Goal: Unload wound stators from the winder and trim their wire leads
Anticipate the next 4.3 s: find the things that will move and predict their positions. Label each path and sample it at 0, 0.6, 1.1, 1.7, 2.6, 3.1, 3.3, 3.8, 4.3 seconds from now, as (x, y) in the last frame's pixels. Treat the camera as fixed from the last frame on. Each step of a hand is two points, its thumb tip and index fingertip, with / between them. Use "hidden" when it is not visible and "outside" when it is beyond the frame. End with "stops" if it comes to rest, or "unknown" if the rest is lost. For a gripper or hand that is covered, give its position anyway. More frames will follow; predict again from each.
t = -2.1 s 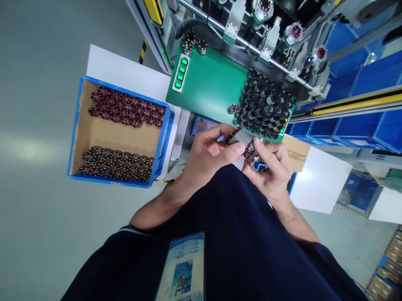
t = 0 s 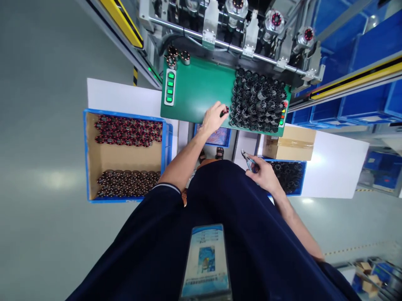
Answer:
blue-handled wire cutters: (250, 163) (268, 169) (266, 175) (262, 177) (261, 169) (262, 171) (255, 167) (225, 150) (227, 150)
red-wound stator: (224, 110) (242, 162) (238, 173) (236, 177) (240, 153) (247, 160) (237, 157) (158, 152) (153, 147)
left hand: (226, 115)/(227, 116) (258, 159)/(244, 167) (257, 171)/(242, 179) (254, 174)/(239, 181) (241, 151)/(234, 153) (257, 160)/(243, 160) (244, 157)/(235, 157) (165, 148)/(162, 150) (158, 147)/(158, 147)
right hand: (247, 172)/(244, 156) (264, 179)/(253, 155) (262, 184)/(249, 162) (259, 185)/(243, 171) (244, 166)/(244, 147) (249, 168)/(252, 149) (244, 168)/(242, 150) (223, 157)/(220, 147) (225, 158)/(225, 151)

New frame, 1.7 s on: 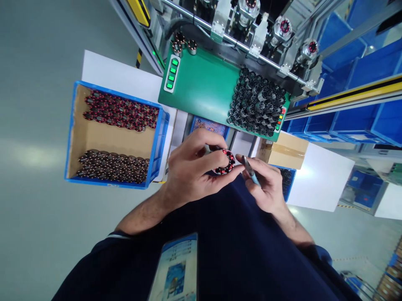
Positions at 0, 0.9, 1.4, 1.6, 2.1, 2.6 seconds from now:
blue-handled wire cutters: (250, 171) (251, 163) (251, 164) (245, 161) (219, 146) (221, 147)
red-wound stator: (223, 161) (231, 140) (237, 146) (227, 143) (149, 137) (146, 133)
left hand: (241, 163)/(226, 167) (232, 137)/(225, 142) (246, 146)/(234, 149) (234, 143)/(226, 147) (158, 134)/(155, 136) (151, 134)/(150, 133)
right hand: (247, 179)/(232, 161) (235, 159)/(237, 139) (239, 161)/(244, 140) (234, 161)/(234, 143) (216, 153)/(215, 143) (218, 154)/(219, 147)

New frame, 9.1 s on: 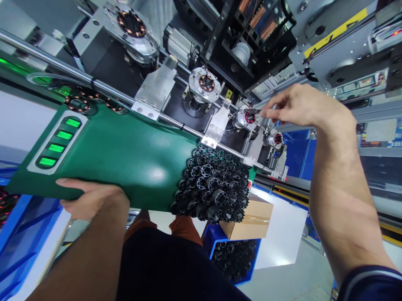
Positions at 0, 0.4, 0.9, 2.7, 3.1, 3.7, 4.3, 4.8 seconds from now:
blue-handled wire cutters: (263, 113) (245, 88) (237, 85) hidden hidden outside outside (150, 5)
left hand: (62, 190)/(63, 200) (64, 187)/(69, 196) (91, 165)/(98, 172) (63, 183)/(75, 194) (64, 182)/(78, 195) (63, 182)/(78, 197) (61, 181)/(77, 198) (65, 182)/(79, 195)
right hand: (263, 115)/(262, 116) (244, 87)/(255, 103) (224, 78)/(233, 93) unknown

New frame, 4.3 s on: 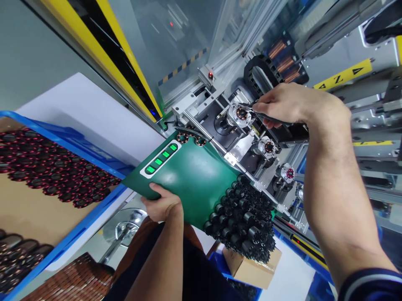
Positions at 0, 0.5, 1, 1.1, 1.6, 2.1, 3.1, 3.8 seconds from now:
blue-handled wire cutters: (256, 111) (257, 113) (252, 110) (251, 111) (321, 251) (268, 271) hidden hidden
copper-wound stator: (242, 114) (242, 114) (242, 114) (242, 114) (242, 114) (242, 114) hidden (251, 113)
copper-wound stator: (269, 148) (269, 148) (269, 148) (269, 148) (269, 148) (269, 148) (262, 146) (253, 170)
right hand: (255, 108)/(260, 118) (254, 108)/(258, 116) (254, 109)/(254, 116) (253, 107)/(255, 115) (306, 251)/(303, 234) (263, 275)/(265, 264) (257, 160)/(261, 154) (258, 179)/(249, 177)

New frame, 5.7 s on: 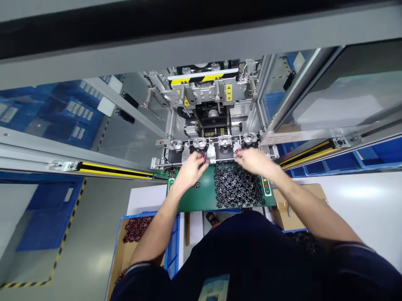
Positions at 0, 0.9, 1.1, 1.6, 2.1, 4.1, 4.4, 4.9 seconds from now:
red-wound stator: (203, 156) (190, 185) stops
black unwound stator core: hidden hidden (229, 195) (206, 200) (194, 205) (223, 138) stops
black unwound stator core: hidden hidden (243, 196) (259, 202) (273, 202) (251, 136) (251, 135) hidden
left hand: (207, 164)/(206, 166) (222, 202)/(221, 194) (233, 199)/(233, 194) (212, 202)/(204, 193) (198, 203)/(192, 200) (223, 143)/(224, 135) stops

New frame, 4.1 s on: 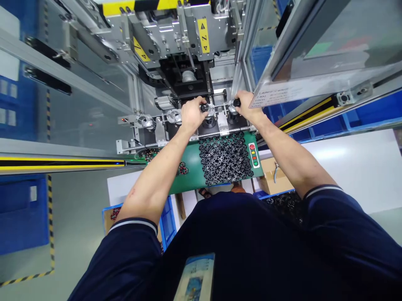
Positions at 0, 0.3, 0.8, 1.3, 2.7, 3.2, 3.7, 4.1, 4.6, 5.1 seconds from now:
black unwound stator core: hidden hidden hidden hidden (175, 181) (179, 186) (178, 185) (180, 186) (171, 182) (133, 114)
black unwound stator core: hidden hidden hidden hidden (256, 163) (261, 173) (265, 173) (262, 172) (265, 164) (175, 111)
left hand: (205, 113)/(205, 103) (204, 113)/(205, 103) (205, 112)/(206, 103) (211, 121)/(207, 105) (183, 183)/(175, 175) (183, 186)/(178, 182) (182, 183)/(178, 182) (184, 185)/(179, 182) (173, 182)/(167, 177) (138, 121)/(133, 110)

